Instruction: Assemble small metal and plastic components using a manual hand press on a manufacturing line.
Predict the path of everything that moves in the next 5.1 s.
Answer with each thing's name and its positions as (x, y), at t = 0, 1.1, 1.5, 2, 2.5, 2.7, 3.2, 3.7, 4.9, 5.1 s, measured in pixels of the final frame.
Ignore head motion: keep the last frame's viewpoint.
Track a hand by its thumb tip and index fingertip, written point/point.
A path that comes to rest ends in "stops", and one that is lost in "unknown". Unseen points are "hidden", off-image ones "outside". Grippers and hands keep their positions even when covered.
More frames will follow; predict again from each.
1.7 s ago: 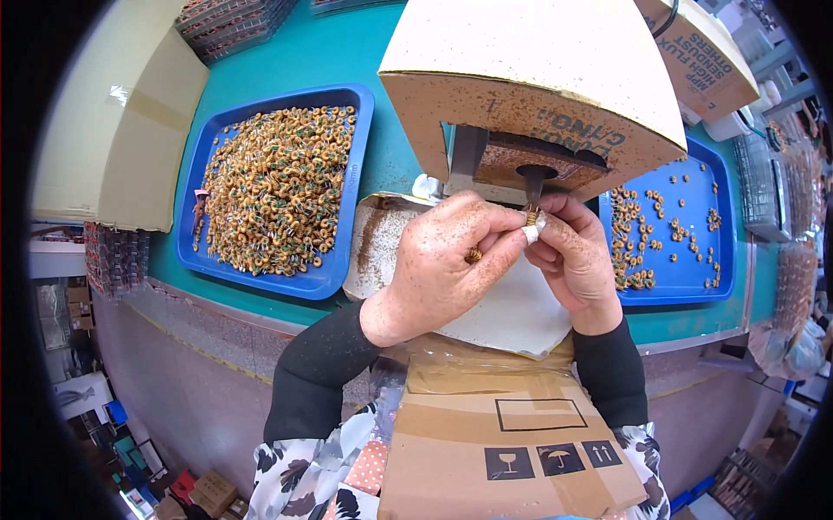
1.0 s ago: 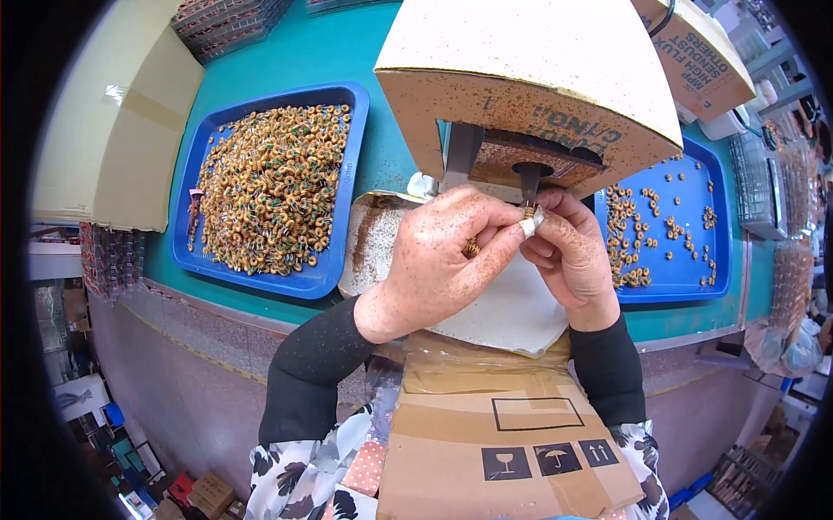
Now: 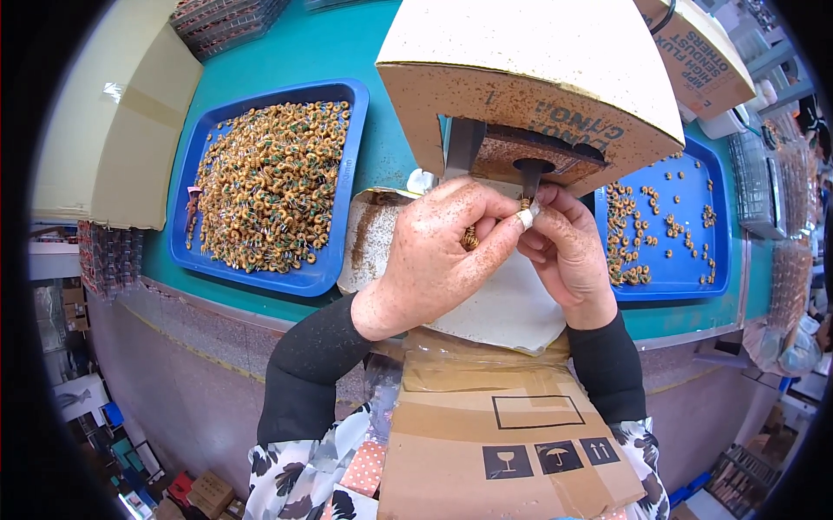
handful of wire-wound ring coils: (469, 239) hidden hidden (448, 244) (427, 219) (435, 234) (468, 250) (469, 246) (463, 235) (466, 230)
left hand: (513, 225)/(504, 219) (503, 265)/(506, 253) (494, 257)/(499, 248) (478, 251)/(473, 243) (464, 225)/(458, 211) (476, 227)/(474, 211) (510, 235)/(510, 222) (513, 230)/(514, 216) (508, 224)/(503, 214) (512, 221)/(503, 213)
right hand: (534, 209)/(529, 197) (512, 199)/(475, 193) (511, 196)/(474, 189) (510, 196)/(475, 191) (496, 216)/(481, 201) (496, 218)/(481, 198) (527, 214)/(519, 202) (528, 214)/(526, 200) (529, 208)/(524, 197) (531, 205)/(525, 194)

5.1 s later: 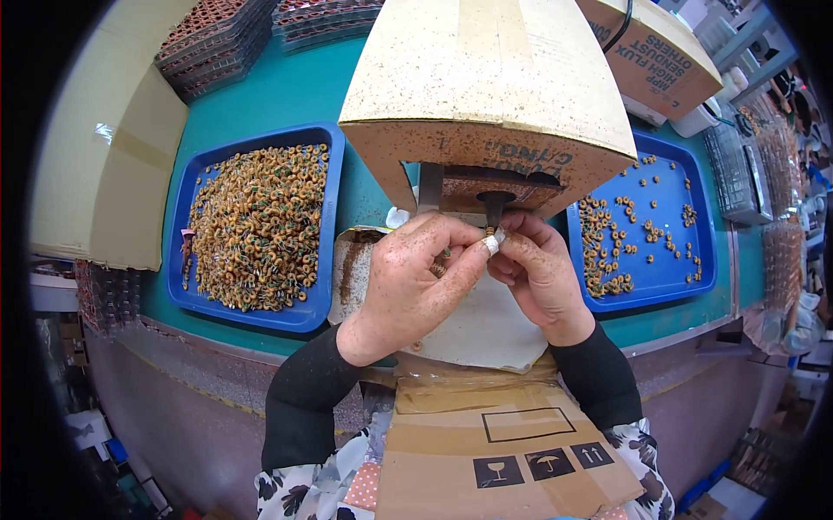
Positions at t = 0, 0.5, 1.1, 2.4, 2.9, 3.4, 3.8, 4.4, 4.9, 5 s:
small wire-wound ring coil: (491, 233) (485, 248) hidden hidden hidden hidden hidden hidden hidden hidden
handful of wire-wound ring coils: (440, 264) (435, 270) hidden hidden (443, 285) (447, 282) (446, 280) (441, 281) stops
left hand: (482, 252)/(474, 245) (480, 261)/(468, 254) (471, 275)/(469, 253) (448, 265)/(447, 250) (481, 262)/(482, 247) (484, 256)/(486, 245) (483, 257)/(483, 248) (478, 258)/(477, 250) stops
right hand: (502, 233)/(496, 223) (497, 246)/(490, 235) (500, 225)/(464, 219) (473, 251)/(458, 234) (503, 240)/(494, 229) (503, 237)/(500, 225) (505, 235)/(501, 223) (498, 238)/(498, 227) stops

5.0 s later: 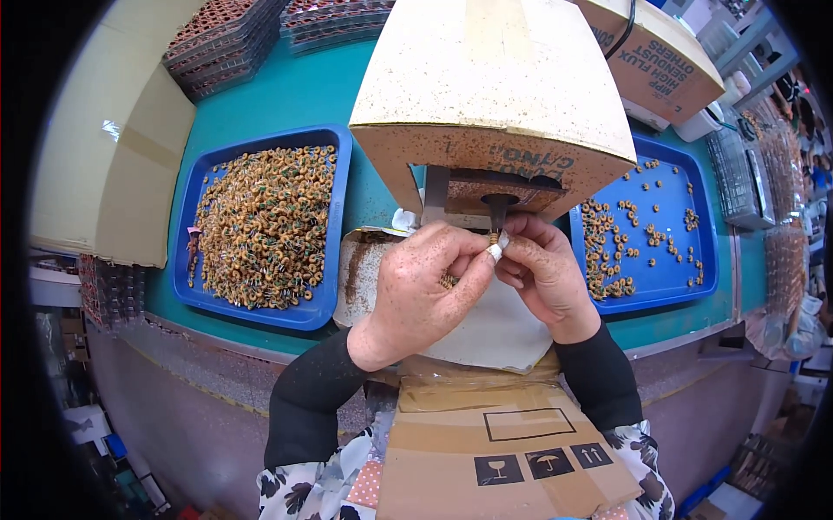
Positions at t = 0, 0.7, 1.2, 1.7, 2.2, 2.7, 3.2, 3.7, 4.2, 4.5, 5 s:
small wire-wound ring coil: hidden hidden hidden hidden hidden (477, 258) (485, 256) (494, 255) (503, 248) (504, 245) (500, 251)
left hand: (485, 259)/(481, 251) (245, 224)/(240, 222) (417, 287)/(413, 272) (455, 282)/(444, 274) (433, 284)/(424, 276) (467, 275)/(465, 259) (481, 267)/(478, 261) (483, 272)/(480, 256) (492, 269)/(494, 255) stops
right hand: (507, 238)/(502, 228) (456, 255)/(428, 252) (453, 252)/(421, 243) (446, 262)/(420, 245) (453, 268)/(433, 255) (489, 264)/(478, 248) (503, 259)/(492, 243) (507, 249)/(504, 238) stops

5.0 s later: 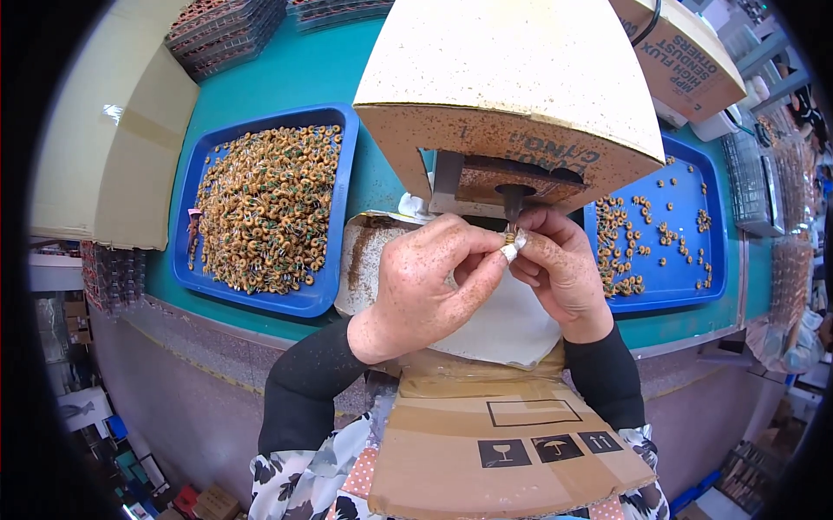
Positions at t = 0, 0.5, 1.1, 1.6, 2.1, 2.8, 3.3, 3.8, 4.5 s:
small wire-wound ring coil: hidden hidden hidden hidden hidden (486, 248) (506, 241) (514, 232) (508, 235)
left hand: (498, 258)/(497, 246) (497, 248)/(496, 240) (500, 256)/(490, 246) (463, 259)/(471, 236) (470, 264)/(475, 247) (479, 265)/(469, 247) (494, 263)/(492, 250) (502, 253)/(502, 241) (497, 254)/(496, 244)
right hand: (521, 233)/(514, 225) (518, 229)/(516, 221) (516, 233)/(513, 224) (527, 219)/(482, 208) (496, 246)/(480, 233) (498, 248)/(482, 229) (514, 240)/(506, 227) (522, 230)/(516, 219) (519, 234)/(514, 224)

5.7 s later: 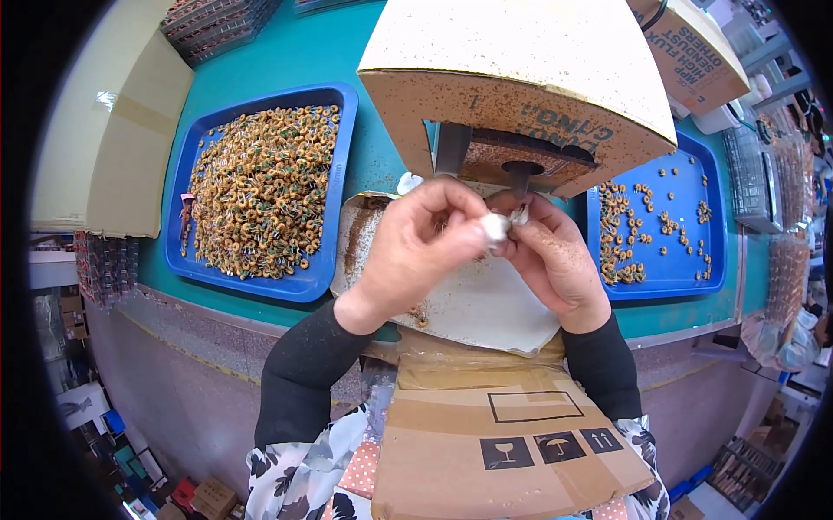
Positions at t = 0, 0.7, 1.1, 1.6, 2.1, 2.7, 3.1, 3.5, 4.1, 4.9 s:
small wire-wound ring coil: hidden hidden hidden (502, 232) (506, 225) (520, 211) (520, 206) (513, 213) (513, 204) hidden
left hand: (486, 228)/(480, 219) (477, 230)/(466, 215) (488, 244)/(487, 226) (484, 227)/(484, 233) (491, 244)/(491, 227) (506, 233)/(504, 221) (505, 225)/(500, 215) (498, 234)/(498, 221) (501, 225)/(491, 215) (283, 214)/(276, 215)
right hand: (518, 214)/(499, 201) (511, 217)/(484, 196) (528, 205)/(488, 191) (512, 232)/(502, 216) (517, 223)/(512, 206) (528, 212)/(523, 200) (532, 208)/(526, 199) (525, 213)/(519, 205) (526, 206)/(521, 197) (663, 213)/(663, 199)

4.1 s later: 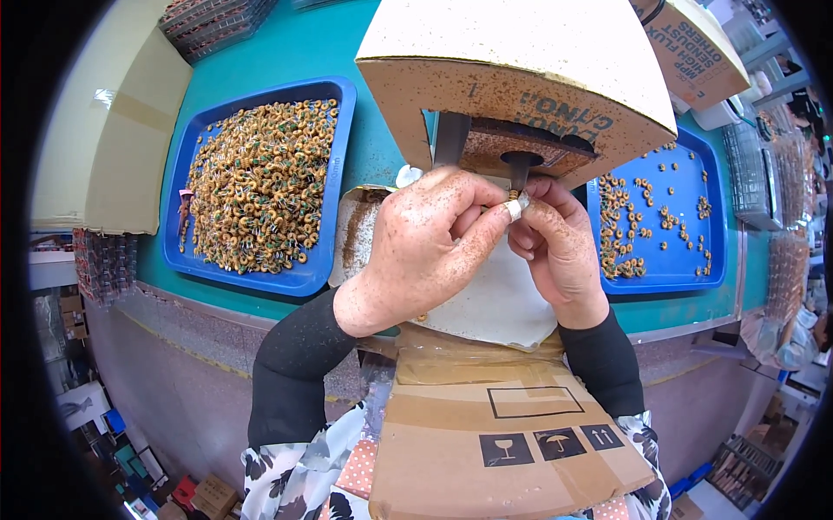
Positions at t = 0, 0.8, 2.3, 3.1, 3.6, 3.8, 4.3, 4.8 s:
loose batch of tan ring coils: (622, 230) (622, 230) (618, 223) (658, 253) (666, 255) (672, 258) (672, 258) (659, 259)
left hand: (501, 217)/(491, 207) (281, 208)/(274, 208) (498, 319)/(525, 314) (588, 295)/(605, 282) stops
right hand: (526, 198)/(520, 189) (664, 208)/(663, 193) (593, 131)/(596, 114) (692, 220)/(698, 208) (664, 232)/(666, 231) (687, 208)/(692, 209) (650, 158)/(657, 151) (589, 210)/(583, 181)

